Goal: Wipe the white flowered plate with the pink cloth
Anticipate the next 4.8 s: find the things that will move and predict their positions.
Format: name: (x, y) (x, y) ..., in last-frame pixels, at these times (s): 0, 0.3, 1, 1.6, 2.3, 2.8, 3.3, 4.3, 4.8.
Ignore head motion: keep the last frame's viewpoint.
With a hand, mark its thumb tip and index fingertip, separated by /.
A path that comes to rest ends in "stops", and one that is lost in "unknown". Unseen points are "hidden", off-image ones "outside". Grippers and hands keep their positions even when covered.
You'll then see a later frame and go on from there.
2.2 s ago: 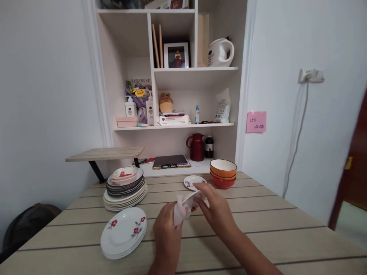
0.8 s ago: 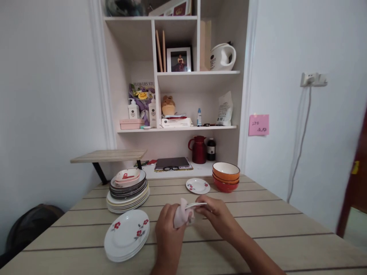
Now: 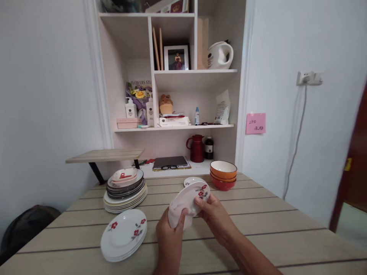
white plate with red flowers: (191, 199) (190, 201) (189, 203) (191, 209) (191, 206) (191, 202) (195, 218) (190, 208) (191, 219)
right hand: (196, 198)/(193, 190) (195, 199)/(192, 193) (200, 200)/(193, 187) (197, 200)/(197, 201) (201, 192)/(199, 188) (199, 197)/(199, 182) (195, 205)/(195, 206) (197, 205)/(190, 198) (193, 204)/(195, 206)

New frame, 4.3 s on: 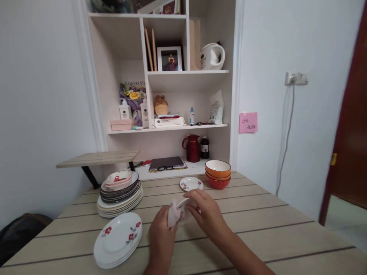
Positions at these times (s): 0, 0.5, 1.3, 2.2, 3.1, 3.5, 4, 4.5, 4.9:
white plate with red flowers: (185, 209) (186, 219) (185, 207) (189, 218) (189, 216) (186, 216) (186, 211) (186, 208) (184, 214)
pink cloth: (174, 214) (172, 211) (174, 214) (174, 209) (182, 223) (178, 218) stops
left hand: (180, 212)/(177, 212) (179, 209)/(174, 206) (177, 207)/(176, 207) (177, 209)/(160, 194) (177, 210)/(178, 202) (182, 211)/(178, 213) (179, 207)/(176, 210) (179, 208)/(176, 205) (177, 219)/(183, 209)
right hand: (191, 205)/(184, 198) (188, 204)/(189, 206) (192, 196)/(190, 191) (189, 206)/(192, 208) (189, 207)/(189, 208) (188, 209)/(187, 210) (190, 200)/(192, 196) (191, 196)/(189, 192) (190, 207)/(182, 206)

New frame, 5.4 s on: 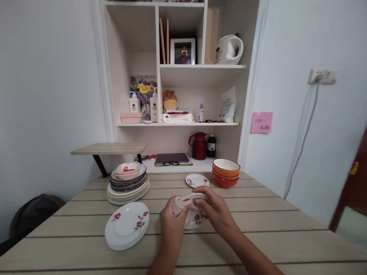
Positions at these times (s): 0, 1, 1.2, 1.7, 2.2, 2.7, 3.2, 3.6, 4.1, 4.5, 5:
white plate with red flowers: (192, 211) (191, 201) (189, 201) (195, 207) (193, 203) (192, 209) (191, 202) (191, 199) (192, 207) (191, 200) (192, 205)
left hand: (189, 204)/(185, 203) (183, 198)/(181, 198) (183, 198)/(181, 198) (189, 203)/(186, 202) (191, 208)/(189, 201) (187, 200)/(183, 199) (185, 199)/(182, 198) (186, 205)/(184, 197) (187, 200)/(183, 199) (184, 200)/(182, 198) (185, 210)/(188, 202)
right hand: (196, 200)/(193, 195) (197, 194)/(196, 186) (199, 194)/(200, 183) (200, 196)/(198, 183) (200, 198)/(195, 201) (197, 197)/(197, 200) (199, 193)/(196, 185) (194, 201)/(195, 183) (199, 193)/(199, 197) (199, 191)/(196, 185) (197, 201)/(195, 206)

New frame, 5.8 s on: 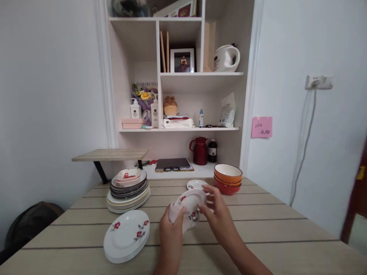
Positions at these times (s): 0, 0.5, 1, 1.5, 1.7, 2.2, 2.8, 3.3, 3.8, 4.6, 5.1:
white plate with red flowers: (190, 208) (194, 214) (195, 219) (193, 214) (196, 211) (196, 223) (197, 222) (199, 218) (199, 218) (196, 219) (196, 212)
pink cloth: (178, 215) (188, 218) (181, 211) (179, 213) (186, 217) (185, 214) (185, 215) (190, 219) (189, 220) (184, 216) (184, 215)
left hand: (184, 207)/(182, 204) (186, 219)/(191, 210) (191, 209)/(187, 207) (188, 210)/(186, 207) (188, 218)/(190, 207) (192, 212)/(186, 205) (191, 218)/(185, 201) (181, 205)/(188, 201) (192, 213)/(190, 206) (187, 207)/(181, 199) (186, 206)/(180, 198)
right hand: (200, 202)/(201, 188) (199, 208)/(193, 211) (198, 205)/(199, 206) (200, 203)/(199, 197) (203, 205)/(198, 192) (197, 209)/(197, 209) (199, 206)/(198, 201) (202, 205)/(199, 201) (201, 207)/(198, 206) (200, 204)/(200, 202) (204, 198)/(204, 198)

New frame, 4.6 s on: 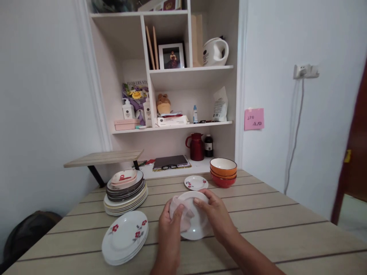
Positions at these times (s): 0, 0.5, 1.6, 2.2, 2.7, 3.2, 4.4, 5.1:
white plate with red flowers: (193, 215) (192, 208) (190, 207) (191, 208) (188, 205) (190, 206) (187, 212) (192, 213)
left hand: (183, 204)/(178, 197) (181, 204)/(176, 196) (184, 214)/(184, 206) (181, 203)/(176, 199) (179, 204)/(177, 201) (181, 214)/(184, 204) (179, 204)/(177, 204) (187, 210)/(183, 202)
right hand: (195, 200)/(195, 198) (199, 194)/(199, 194) (195, 205)/(189, 205) (196, 196)/(197, 197) (195, 198)/(195, 189) (196, 202)/(188, 202) (192, 204)/(191, 195) (194, 201)/(195, 201)

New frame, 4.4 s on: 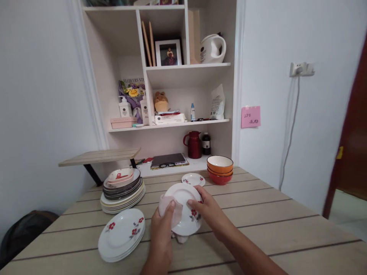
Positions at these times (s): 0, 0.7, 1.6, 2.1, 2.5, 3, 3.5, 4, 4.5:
white plate with red flowers: (183, 209) (188, 210) (188, 214) (188, 215) (188, 206) (187, 202) (184, 203) (184, 217) (188, 207)
pink cloth: (171, 209) (177, 208) (179, 208) (174, 205) (175, 207) (179, 209) (178, 208) (169, 207) (176, 212)
left hand: (175, 202)/(173, 202) (183, 207)/(180, 200) (180, 210)/(180, 200) (178, 200)/(174, 195) (178, 201)/(176, 198) (177, 213)/(180, 199) (178, 213)/(181, 201) (173, 202)/(171, 201) (181, 205)/(179, 203)
right hand: (188, 201)/(188, 192) (190, 198)/(191, 198) (191, 204)/(186, 203) (190, 198)/(188, 194) (194, 191)/(193, 186) (193, 201)/(187, 186) (190, 203)/(183, 201) (186, 202)/(184, 198) (194, 194)/(193, 188)

